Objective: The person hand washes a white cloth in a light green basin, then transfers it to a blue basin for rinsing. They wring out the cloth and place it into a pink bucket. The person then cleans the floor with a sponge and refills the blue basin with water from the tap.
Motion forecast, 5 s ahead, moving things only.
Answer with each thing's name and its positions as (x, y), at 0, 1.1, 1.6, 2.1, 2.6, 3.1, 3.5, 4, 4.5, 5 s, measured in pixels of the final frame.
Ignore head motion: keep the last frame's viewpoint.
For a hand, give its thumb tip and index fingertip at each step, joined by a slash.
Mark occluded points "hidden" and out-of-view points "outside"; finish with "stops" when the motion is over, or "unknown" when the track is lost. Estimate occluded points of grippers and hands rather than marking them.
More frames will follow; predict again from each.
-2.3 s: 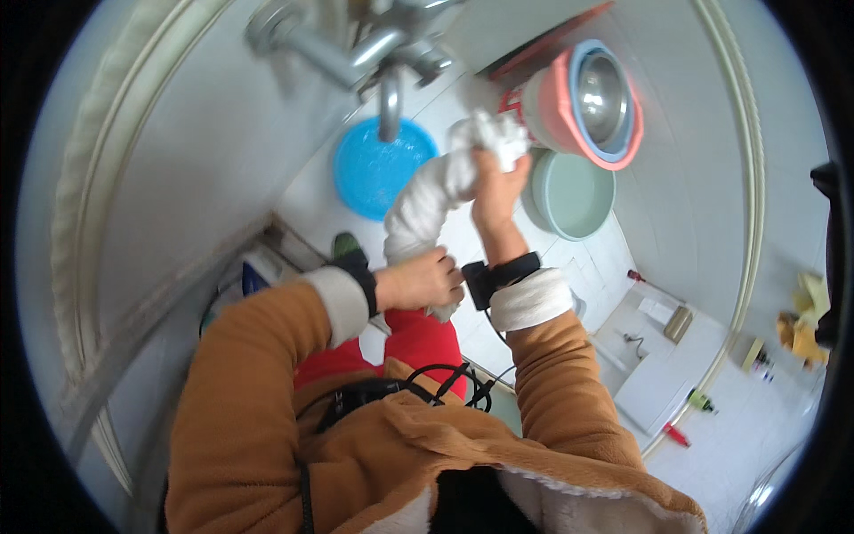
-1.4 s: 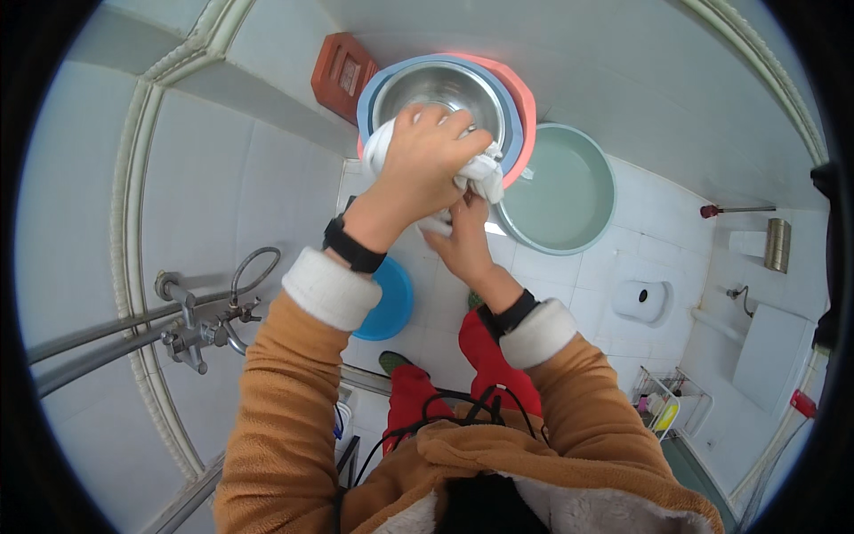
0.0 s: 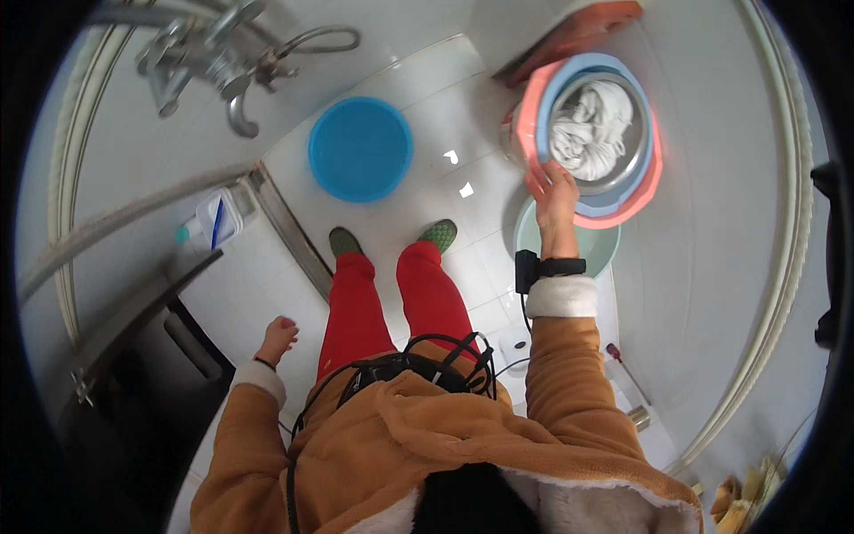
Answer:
bright blue plastic basin: (360, 150) (360, 150) (360, 150) (360, 150) (361, 147) (386, 198) (461, 257) (512, 274) (496, 265) (363, 166)
left hand: (296, 329)/(293, 326) (261, 326)/(261, 321) (238, 291)/(239, 284) (271, 166)/(272, 153) (319, 124)/(317, 114) (330, 170)/(330, 161) (420, 208)/(422, 199) (493, 210)/(492, 201) (432, 226)/(442, 216) (303, 137)/(308, 131)
right hand: (551, 163)/(548, 162) (418, 265)/(426, 252) (410, 306)/(418, 299) (362, 247)/(365, 251) (391, 177)/(394, 179) (422, 233)/(425, 229) (491, 302)/(491, 294) (549, 321)/(543, 314) (528, 317)/(533, 313) (338, 351)/(346, 352)

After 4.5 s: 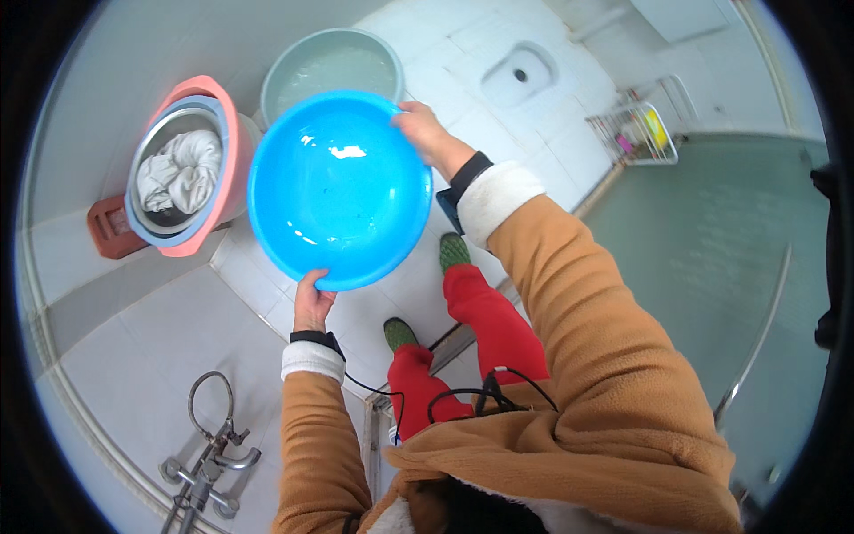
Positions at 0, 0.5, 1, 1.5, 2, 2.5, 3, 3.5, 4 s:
bright blue plastic basin: (340, 190) (309, 334) (364, 325) (480, 301) (351, 363) (394, 334) (512, 283) (390, 374) (355, 437)
left hand: (325, 270)/(322, 255) (296, 388)/(293, 384) (353, 367)/(349, 361) (460, 349)/(459, 339) (332, 403)/(329, 399) (372, 356)/(369, 356) (481, 323)/(478, 318) (376, 417)/(371, 406) (365, 460)/(367, 453)
right hand: (391, 123)/(398, 111) (517, 330)/(525, 316) (554, 379)/(556, 365) (561, 381)/(562, 370) (556, 378)/(556, 365) (562, 380)/(563, 369) (570, 374)/(571, 363) (602, 380)/(604, 367) (627, 383)/(628, 373)

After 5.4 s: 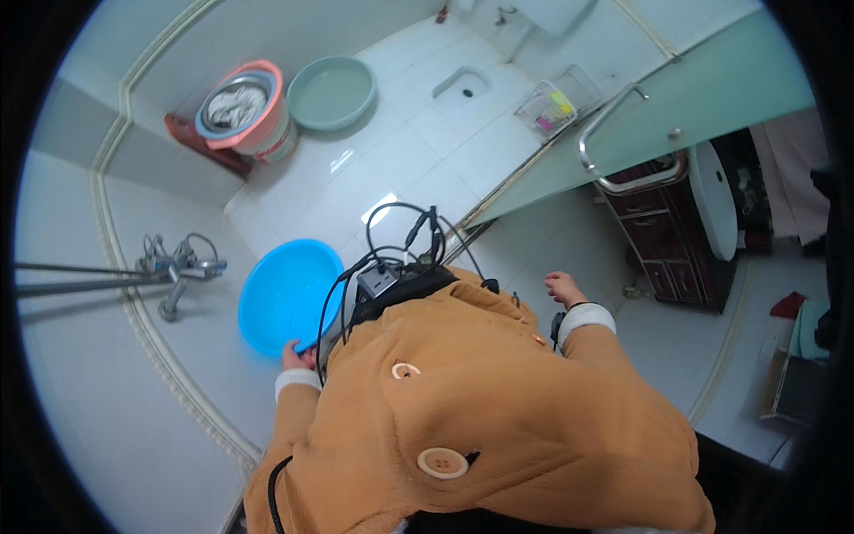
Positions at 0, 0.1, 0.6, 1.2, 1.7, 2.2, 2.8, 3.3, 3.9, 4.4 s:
bright blue plastic basin: (292, 299) (292, 300) (294, 313) (298, 267) (310, 183) (324, 88) (360, 43) (393, 21) (403, 35) (397, 40)
left hand: (296, 340)/(302, 338) (296, 342)/(302, 339) (297, 351)/(301, 348) (293, 309)/(299, 309) (292, 228)/(295, 229) (307, 121)/(307, 124) (342, 58)/(340, 61) (382, 31)/(380, 37) (392, 34)/(387, 43) (384, 36)/(380, 44)
right hand: (543, 282)/(545, 278) (543, 286)/(545, 282) (537, 294)/(538, 289) (515, 289)/(518, 283) (471, 190)/(471, 190) (477, 148)/(479, 149) (516, 178)/(516, 186) (504, 86)/(505, 90) outside (441, 2)/(442, 3)

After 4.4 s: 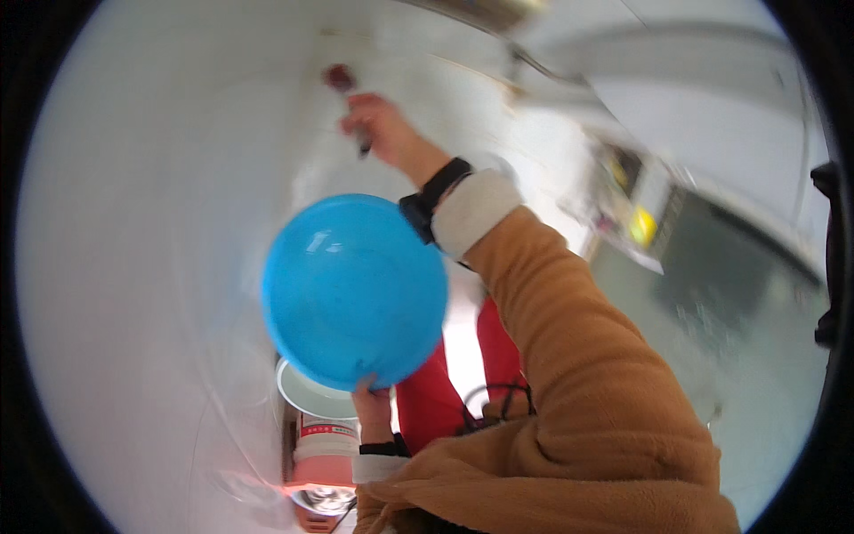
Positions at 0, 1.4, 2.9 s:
bright blue plastic basin: (355, 291) (457, 283) (427, 270)
toilet brush with red bristles: (352, 109) (531, 272) (521, 212)
left hand: (371, 376)/(361, 358) (452, 356)/(434, 338) (432, 348)/(420, 333)
right hand: (357, 110)/(354, 100) (542, 323)/(549, 303) (555, 258)/(549, 232)

